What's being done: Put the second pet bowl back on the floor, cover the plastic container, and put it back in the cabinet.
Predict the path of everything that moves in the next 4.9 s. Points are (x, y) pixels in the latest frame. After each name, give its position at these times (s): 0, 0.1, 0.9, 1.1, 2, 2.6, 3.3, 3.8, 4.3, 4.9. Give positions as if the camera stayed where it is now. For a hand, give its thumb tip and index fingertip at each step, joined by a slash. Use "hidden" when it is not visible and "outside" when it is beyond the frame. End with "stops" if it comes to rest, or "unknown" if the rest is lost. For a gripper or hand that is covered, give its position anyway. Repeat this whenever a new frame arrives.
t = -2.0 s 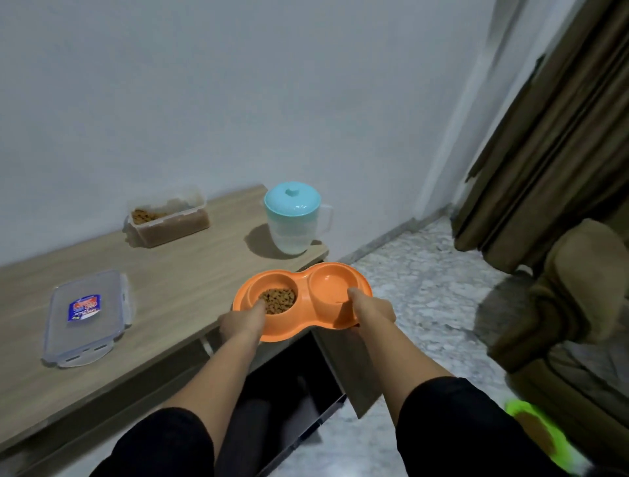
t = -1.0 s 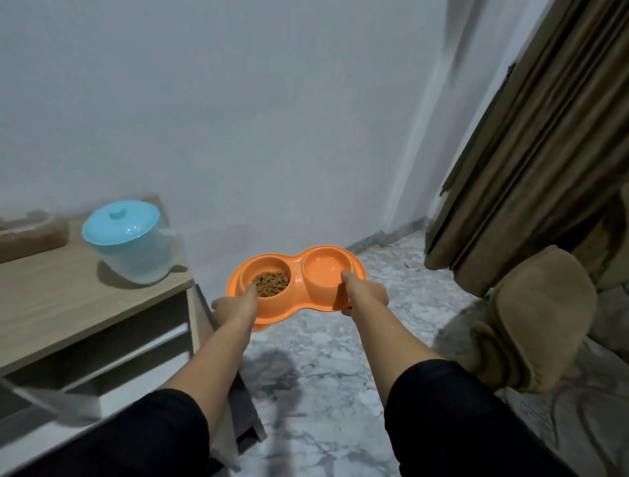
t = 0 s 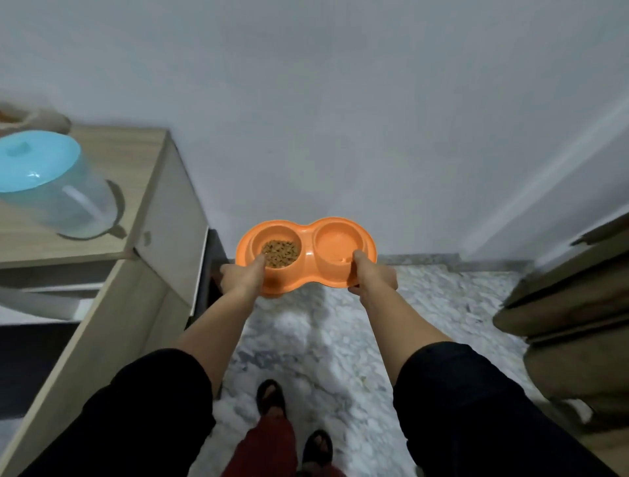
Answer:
orange double pet bowl: (307, 255) (313, 250) (324, 269) (321, 277) (316, 281) stops
left hand: (263, 253)/(234, 269) (273, 247)/(244, 263) (304, 274)/(290, 276) (305, 280)/(289, 282) (301, 283)/(294, 288) (301, 284)/(293, 290) (299, 265)/(293, 268) (278, 205)/(270, 208) (169, 204)/(163, 202) outside
right hand: (352, 253)/(358, 269) (355, 250)/(361, 265) (347, 271)/(347, 280) (340, 278)/(341, 287) (334, 282)/(336, 290) (333, 282)/(333, 290) (333, 268)/(341, 269) (332, 218)/(344, 223) (282, 227)/(302, 225) outside

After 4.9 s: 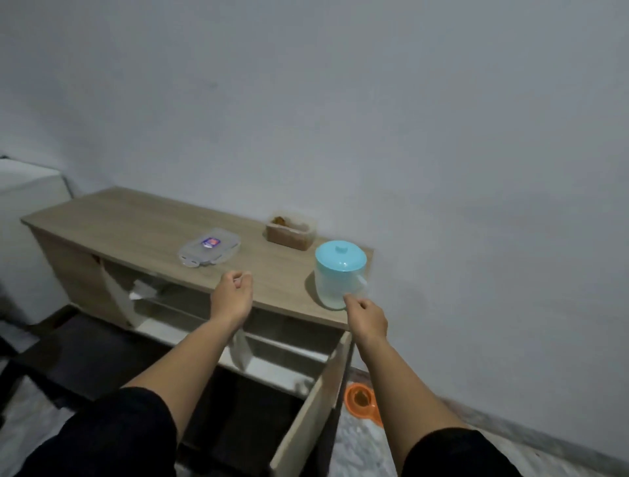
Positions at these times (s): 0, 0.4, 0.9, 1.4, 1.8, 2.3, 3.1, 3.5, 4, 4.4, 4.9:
clear plastic lid with blue label: (209, 247) (209, 247) (209, 247) (212, 246) (217, 234) (274, 212) (293, 222) stops
left hand: (244, 272)/(241, 275) (150, 262)/(156, 268) (168, 255)/(166, 262) (188, 252)/(186, 261) (192, 233)/(196, 229) (253, 210)/(252, 209) (273, 215)/(272, 216) (273, 216)/(272, 219) (284, 216)/(288, 210) (298, 216)/(296, 214) (288, 215)/(278, 204)
right hand: (344, 293)/(340, 307) (246, 265)/(245, 277) (229, 237)/(231, 243) (230, 234)/(245, 236) (235, 231)/(242, 239) (287, 218)/(292, 226) (306, 225)/(319, 231) (308, 226)/(318, 232) (283, 228)/(314, 220) (286, 233)/(314, 221) (288, 234)/(313, 220)

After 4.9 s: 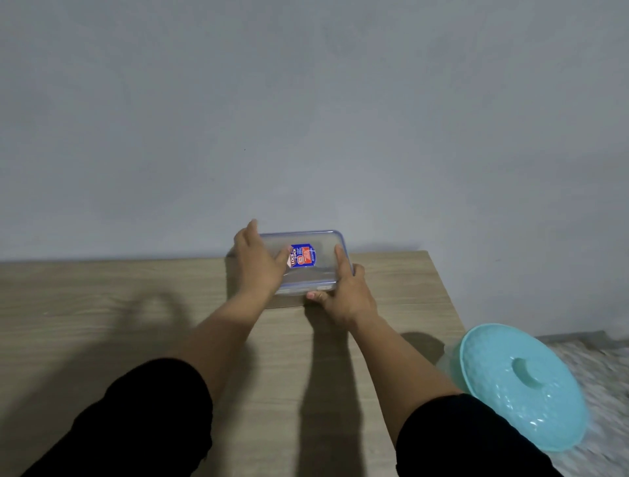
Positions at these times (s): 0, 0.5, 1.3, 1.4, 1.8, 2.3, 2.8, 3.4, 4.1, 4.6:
clear plastic lid with blue label: (302, 260) (296, 278) (291, 387) (292, 401) outside outside outside outside (351, 429) (351, 415)
clear plastic container of pet food: (301, 278) (298, 297) (291, 409) (293, 423) outside outside outside outside (347, 443) (348, 430)
left hand: (287, 246)/(253, 224) (258, 276)/(254, 272) (200, 411)/(194, 365) (195, 427)/(189, 376) outside outside outside outside (321, 471)/(303, 437) (317, 457)/(302, 431)
right hand: (307, 291)/(338, 243) (316, 322)/(322, 300) (355, 419)/(351, 386) (360, 440)/(355, 399) outside outside outside outside (373, 464)/(389, 439) (375, 451)/(386, 430)

